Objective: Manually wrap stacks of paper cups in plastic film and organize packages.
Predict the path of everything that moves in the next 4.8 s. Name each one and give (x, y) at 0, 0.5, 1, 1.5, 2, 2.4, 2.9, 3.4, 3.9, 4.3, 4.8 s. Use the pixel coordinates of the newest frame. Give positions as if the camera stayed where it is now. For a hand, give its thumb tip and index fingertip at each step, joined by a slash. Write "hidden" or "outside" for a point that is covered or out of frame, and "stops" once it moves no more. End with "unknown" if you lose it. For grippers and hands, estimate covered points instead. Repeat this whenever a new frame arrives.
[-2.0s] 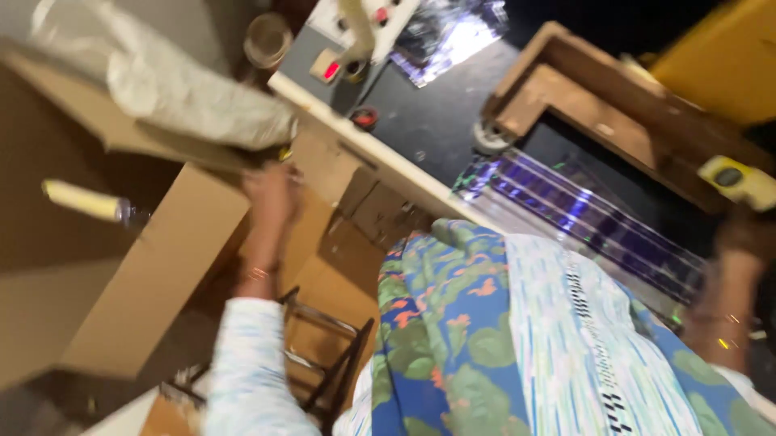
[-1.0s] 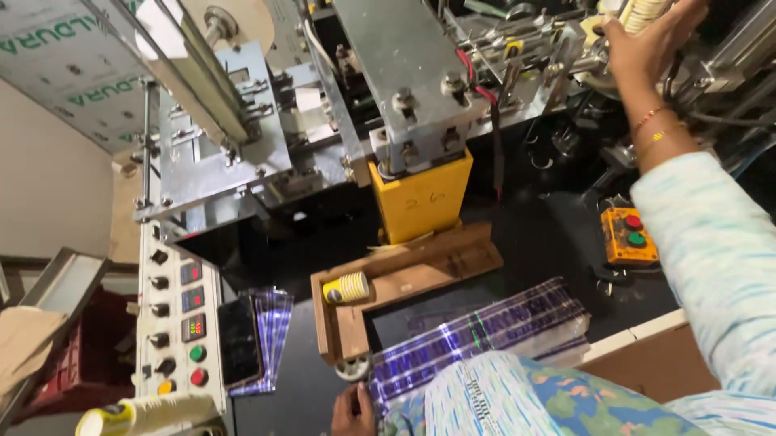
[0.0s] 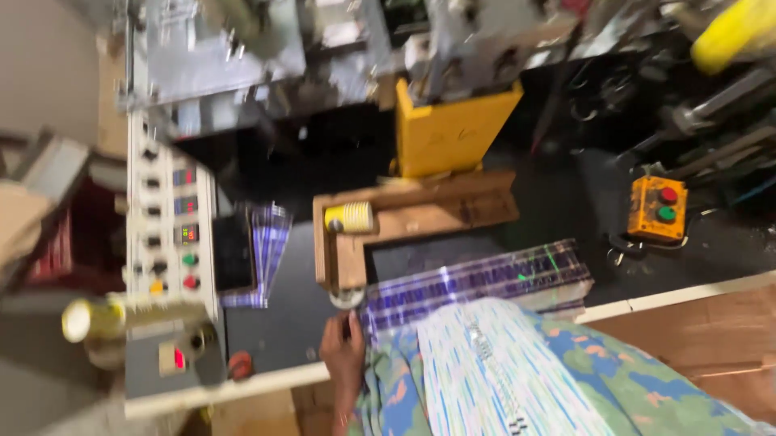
long stack of yellow paper cups: (526, 144) (418, 228) (413, 214) (405, 210) stops
clear purple-printed plastic sleeve: (473, 286) (473, 286) (473, 286) (468, 276) (465, 273) (466, 280) (419, 314) (434, 329) (490, 326) (498, 321) (476, 296)
left hand: (353, 315)/(351, 316) (351, 318)/(347, 320) (354, 311)/(349, 314) (372, 302)/(359, 313) (387, 297)/(381, 292) (417, 327)/(415, 333) (335, 358)/(333, 356) (458, 349)/(456, 347) (481, 332)/(477, 314) (484, 314)/(480, 325) (486, 312)/(462, 324)

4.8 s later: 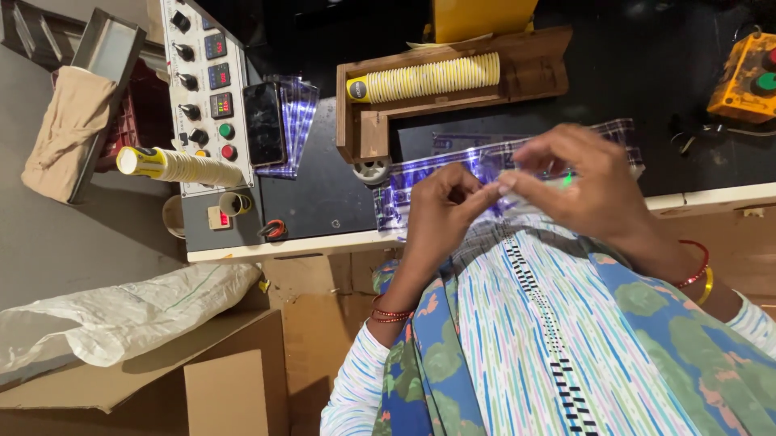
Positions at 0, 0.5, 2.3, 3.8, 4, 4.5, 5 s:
long stack of yellow paper cups: (424, 79) (424, 79) (424, 79) (424, 79) (424, 79) (441, 88) (441, 89)
short stack of yellow paper cups: hidden hidden hidden hidden (564, 71) (530, 73) (526, 71)
clear purple-printed plastic sleeve: (503, 188) (501, 191) (467, 173) stops
left hand: (503, 189)/(476, 203) (511, 197)/(483, 206) (384, 193)/(384, 197) (396, 169)/(395, 171) (417, 154)/(413, 159) (504, 138)/(492, 140) (499, 135)/(493, 137)
right hand: (511, 176)/(521, 158) (511, 176)/(508, 175) unknown

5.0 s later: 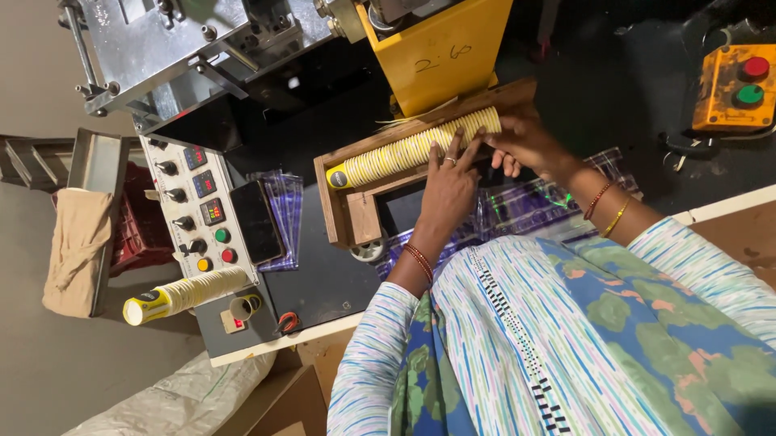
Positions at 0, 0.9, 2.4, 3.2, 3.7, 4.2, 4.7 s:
long stack of yellow paper cups: (406, 153) (423, 178) (507, 263) (503, 258) (469, 282) (505, 317) (513, 319)
short stack of yellow paper cups: (483, 125) (521, 123) stops
clear purple-printed plastic sleeve: (463, 233) (463, 233) (444, 179) (504, 252) (479, 278) (512, 304) (510, 289)
left hand: (475, 179)/(470, 180) (364, 190)/(361, 188) (471, 228)/(470, 212) (527, 364)/(534, 352) (579, 347)/(582, 329) (542, 289)/(520, 227) (497, 275)/(498, 244)
right hand: (488, 136)/(482, 135) (479, 172)/(489, 158) (477, 154)/(463, 148) (589, 296)/(583, 294) (518, 283)/(508, 249) (535, 315)/(519, 308) (598, 202)/(587, 188)

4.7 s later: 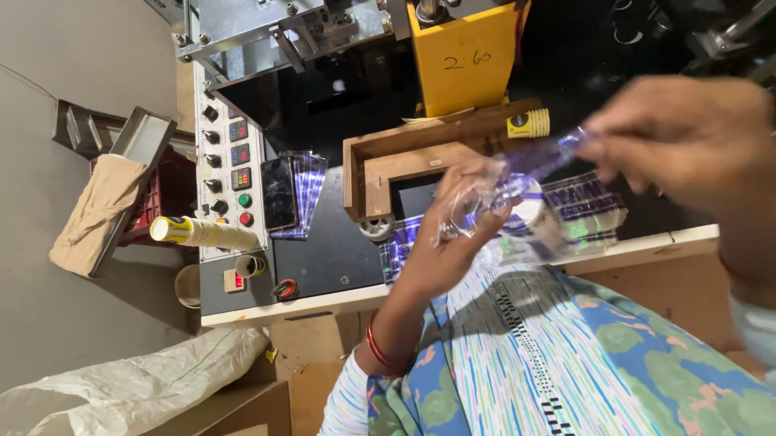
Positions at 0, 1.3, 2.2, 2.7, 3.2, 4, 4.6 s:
long stack of yellow paper cups: (515, 206) (475, 227) outside outside hidden hidden hidden
short stack of yellow paper cups: (527, 125) (527, 125) (517, 87) (514, 74) (401, 146) stops
clear purple-printed plastic sleeve: (515, 188) (471, 214) outside outside hidden hidden hidden
left hand: (501, 206)/(504, 184) (464, 219)/(470, 223) (314, 355)/(320, 340) (329, 318)/(325, 313) (268, 261)/(257, 253) (261, 264)/(251, 267) (264, 268)/(255, 276)
right hand: (590, 148)/(582, 139) (491, 195)/(480, 174) unknown

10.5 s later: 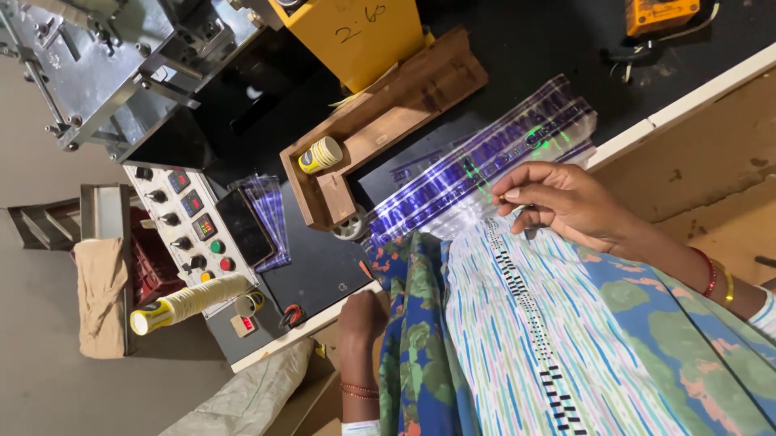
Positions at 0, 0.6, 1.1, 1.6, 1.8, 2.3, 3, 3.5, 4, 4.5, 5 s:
left hand: (380, 301)/(373, 304) (477, 215)/(474, 198) (477, 216)/(474, 207) (481, 214)/(475, 211) (482, 212)/(476, 202) (473, 219)/(475, 210) (466, 216)/(477, 215) (483, 216)/(489, 209) (481, 213)/(489, 210) (480, 211)/(488, 212) (466, 209)/(488, 212)
right hand: (517, 193)/(501, 193) (496, 204)/(486, 196) (492, 216)/(485, 204) (487, 217)/(484, 201) (488, 211)/(484, 199) (491, 224)/(486, 212) (489, 226)/(479, 218) (492, 218)/(488, 207) (488, 220)/(486, 209) (493, 215)/(488, 208) (488, 230)/(480, 212)

